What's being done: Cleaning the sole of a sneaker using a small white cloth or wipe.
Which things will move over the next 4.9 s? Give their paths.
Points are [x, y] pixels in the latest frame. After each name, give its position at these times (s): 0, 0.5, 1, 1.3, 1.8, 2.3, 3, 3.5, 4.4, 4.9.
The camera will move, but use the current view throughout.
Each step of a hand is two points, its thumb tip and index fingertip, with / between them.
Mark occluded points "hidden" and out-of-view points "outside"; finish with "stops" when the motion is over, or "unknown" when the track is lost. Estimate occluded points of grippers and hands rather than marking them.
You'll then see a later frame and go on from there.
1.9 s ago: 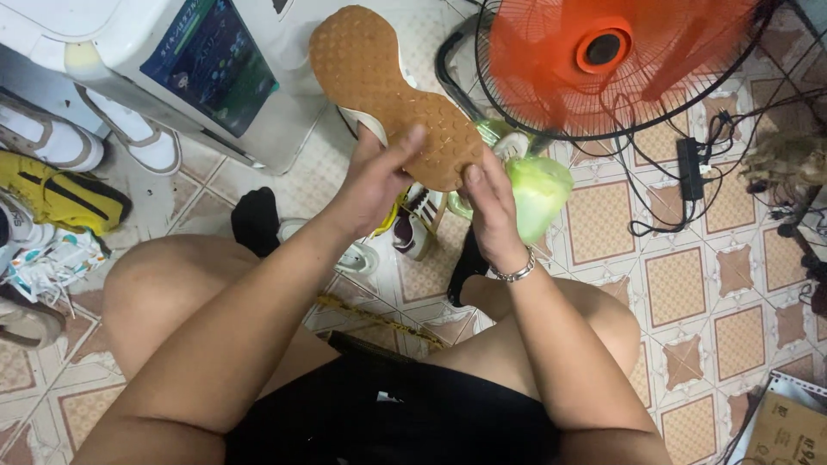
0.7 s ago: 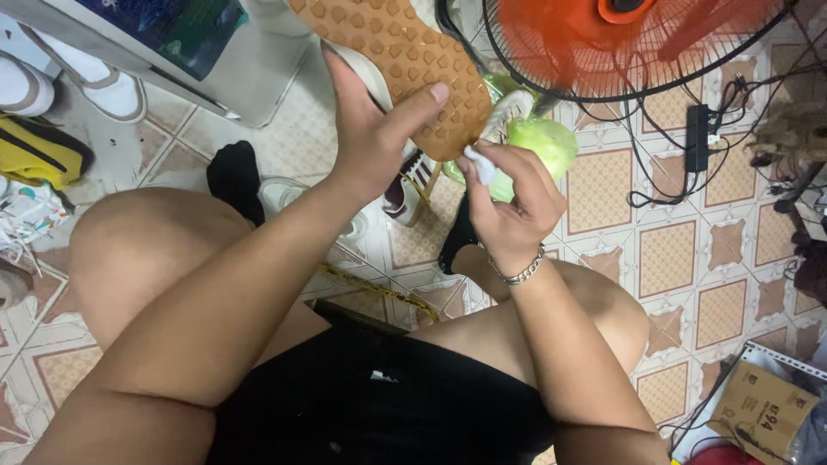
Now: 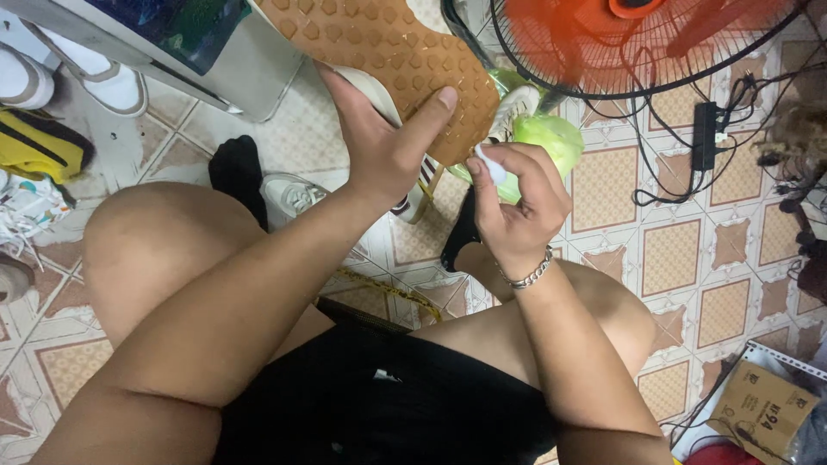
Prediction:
white sneaker with brown rubber sole: [394, 54] [391, 56] [400, 63] [400, 66] [394, 70] [415, 65] [392, 70] [394, 45] [342, 12] [364, 7]
small white wipe: [490, 163] [472, 175] [485, 194] [483, 189] [452, 194] [503, 187] [509, 175] [529, 151] [460, 162] [477, 171]
left hand: [441, 98]/[363, 33] [451, 119]/[367, 52] [436, 111]/[363, 29] [430, 105]/[365, 15] [421, 107]/[355, 29] [431, 107]/[397, 35] [405, 118]/[374, 38] [406, 75]/outside [401, 100]/[319, 6] [403, 110]/[350, 9]
right hand: [477, 157]/[492, 149] [462, 169]/[471, 161] [471, 191]/[469, 184] [474, 177]/[484, 171] [450, 193]/[449, 172] [473, 195]/[481, 186] [513, 182]/[509, 164] [519, 157]/[538, 143] [451, 159]/[459, 153] [473, 176]/[469, 170]

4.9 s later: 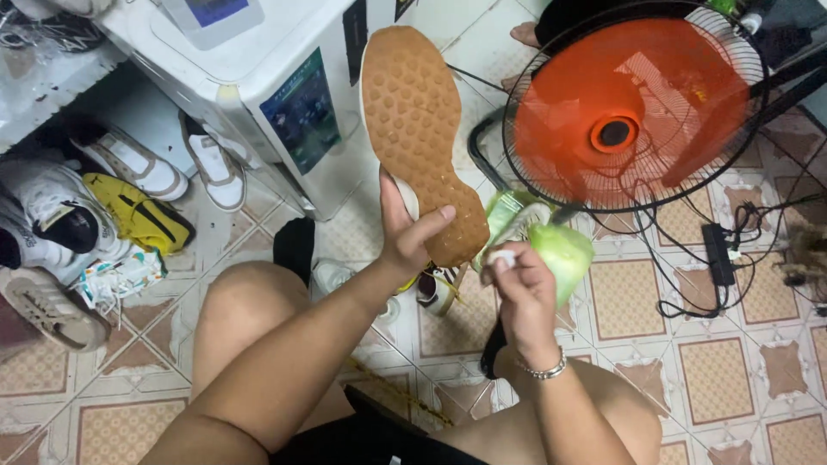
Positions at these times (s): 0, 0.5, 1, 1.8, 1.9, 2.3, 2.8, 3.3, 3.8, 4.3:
white sneaker with brown rubber sole: [420, 145] [468, 161] [490, 175] [493, 189] [497, 190] [500, 189] [487, 201] [505, 179] [505, 181] [481, 218]
small white wipe: [500, 260] [516, 235] [495, 234] [556, 245] [541, 247] [503, 242] [493, 242] [510, 253] [514, 249] [489, 267]
left hand: [444, 211]/[410, 145] [469, 242]/[442, 156] [479, 257]/[463, 174] [466, 262]/[472, 174] [471, 263]/[476, 173] [477, 265]/[467, 173] [463, 269]/[474, 189] [470, 266]/[454, 196] [476, 265]/[451, 186] [449, 269]/[465, 200]
right hand: [497, 263]/[493, 258] [513, 239]/[524, 228] [500, 240]/[500, 227] [534, 242]/[544, 240] [531, 241]/[543, 237] [508, 248]/[507, 235] [500, 251]/[495, 235] [502, 246]/[505, 238] [506, 241]/[512, 240] [486, 265]/[485, 254]

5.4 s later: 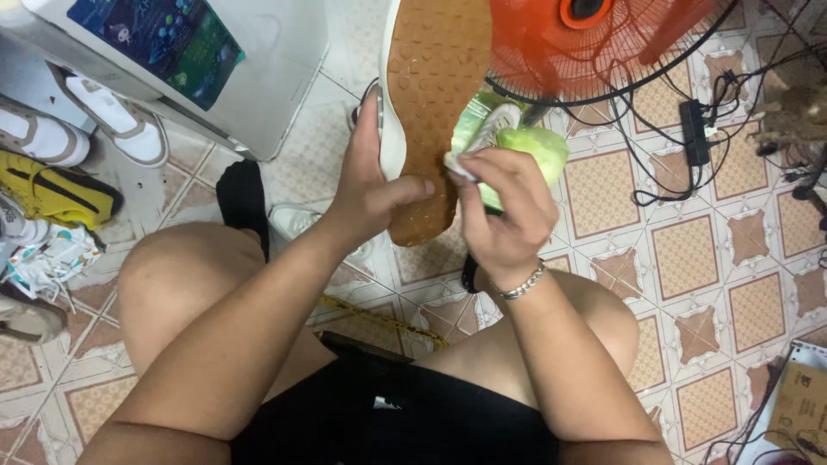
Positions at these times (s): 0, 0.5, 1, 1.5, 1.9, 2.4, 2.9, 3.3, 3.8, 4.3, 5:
white sneaker with brown rubber sole: [432, 103] [424, 92] [413, 102] [402, 106] [426, 113] [458, 130] [463, 140] [463, 144] [453, 142] [413, 121] [415, 106]
small white wipe: [459, 167] [438, 179] [491, 176] [482, 181] [458, 184] [457, 182] [449, 199] [456, 189] [450, 181] [544, 190] [425, 187]
left hand: [426, 187]/[392, 80] [420, 196]/[363, 120] [427, 191]/[385, 98] [409, 194]/[378, 88] [422, 211]/[392, 92] [435, 227]/[422, 111] [433, 232]/[420, 124] [436, 228]/[447, 119] [428, 220]/[434, 122] [408, 188]/[398, 99] [392, 134]/[396, 86]
right hand: [465, 170]/[469, 155] [448, 189]/[442, 169] [486, 174]/[491, 165] [479, 185]/[484, 171] [460, 186]/[465, 177] [454, 182]/[462, 174] [454, 196]/[454, 187] [456, 190]/[460, 180] [453, 186]/[454, 173] [516, 203]/[514, 198] [423, 190]/[427, 176]

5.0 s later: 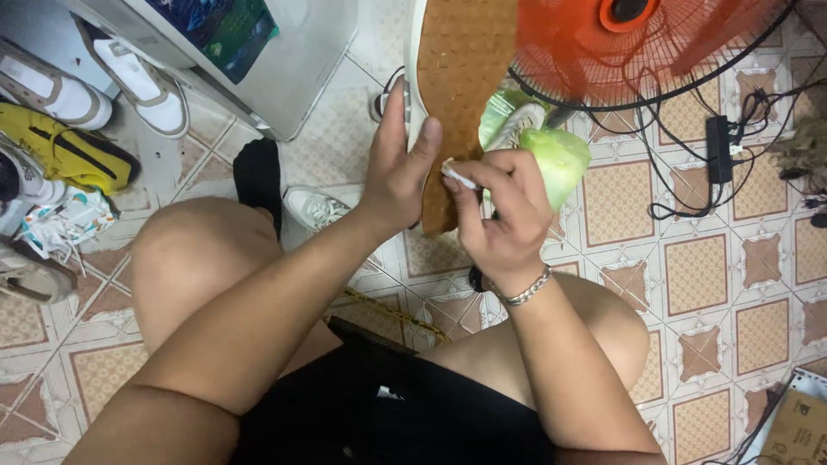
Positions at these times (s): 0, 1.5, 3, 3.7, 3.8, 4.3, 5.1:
white sneaker with brown rubber sole: [456, 93] [407, 80] [421, 87] [458, 102] [457, 101] [464, 112] [484, 125]
small white wipe: [459, 176] [443, 179] [456, 179] [478, 169] [484, 174] [484, 184] [480, 168]
left hand: [432, 118]/[437, 71] [414, 148]/[372, 82] [412, 117]/[413, 86] [438, 144]/[439, 94] [440, 146]/[442, 94] [444, 151]/[449, 104] [450, 162]/[461, 121]
right hand: [456, 179]/[462, 165] [450, 184]/[451, 167] [457, 178]/[461, 170] [483, 166]/[484, 160] [486, 173]/[486, 166] [485, 178]/[483, 171] [483, 168]/[486, 159]

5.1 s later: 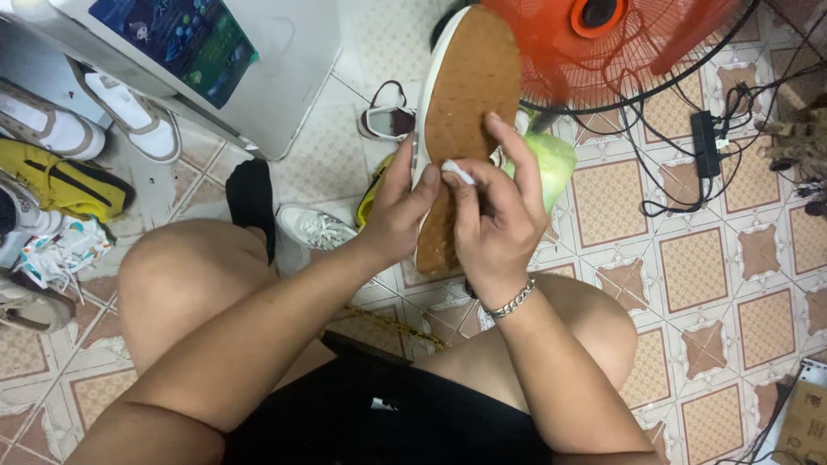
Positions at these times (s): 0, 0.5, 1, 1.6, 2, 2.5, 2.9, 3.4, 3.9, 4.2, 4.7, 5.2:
white sneaker with brown rubber sole: [461, 129] [468, 156] [465, 170] [465, 172] [468, 170] [467, 166] [464, 168] [461, 168] [457, 160] [460, 159] [460, 164] [464, 152]
small white wipe: [457, 172] [480, 142] [499, 147] [496, 144] [496, 158] [468, 157] [476, 154] [486, 153] [457, 178] [458, 175] [483, 166] [461, 158]
left hand: [429, 167]/[439, 127] [468, 219]/[463, 144] [458, 228]/[462, 148] [463, 230]/[462, 148] [460, 227]/[465, 154] [463, 226]/[462, 143] [457, 221]/[460, 142] [450, 212]/[461, 144] [448, 214]/[458, 143] [451, 215]/[458, 144] stops
right hand: [461, 171]/[462, 163] [483, 138]/[487, 136] [496, 144]/[500, 139] [489, 147]/[495, 140] [486, 158]/[493, 150] [470, 158]/[474, 148] [475, 156]/[482, 149] [477, 154]/[480, 149] [470, 178]/[462, 165] [466, 172]/[462, 163] [473, 165]/[474, 159] [463, 163]/[462, 152]

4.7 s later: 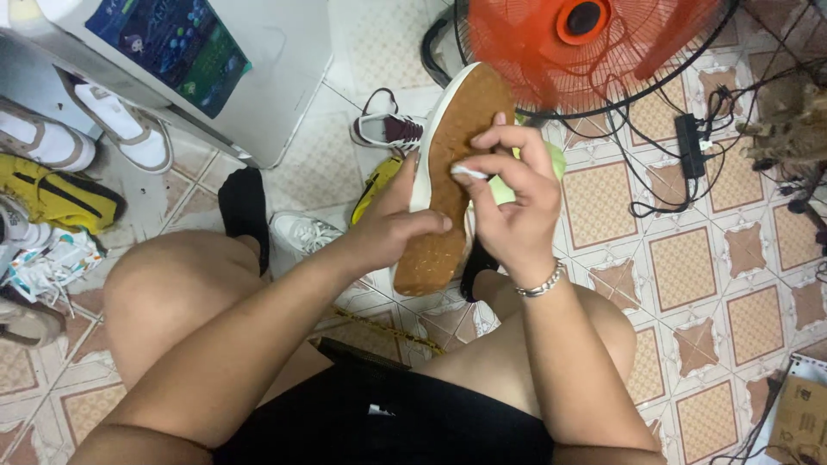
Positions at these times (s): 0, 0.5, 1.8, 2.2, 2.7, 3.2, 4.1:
white sneaker with brown rubber sole: [447, 171] [451, 159] [452, 146] [449, 143] [443, 142] [437, 129] [419, 119]
small white wipe: [469, 172] [447, 165] [566, 144] [497, 160] [490, 163] [526, 152] hidden
left hand: [442, 221]/[449, 150] [446, 217]/[449, 152] [428, 204]/[438, 133] [430, 207]/[435, 135] [429, 219]/[423, 146] [423, 200]/[425, 125] [405, 180]/[402, 112]
right hand: [459, 172]/[460, 166] [450, 170]/[448, 159] [567, 149]/[567, 138] [500, 162]/[506, 148] [480, 169]/[485, 158] [514, 149]/[526, 139] [522, 224]/[523, 205]

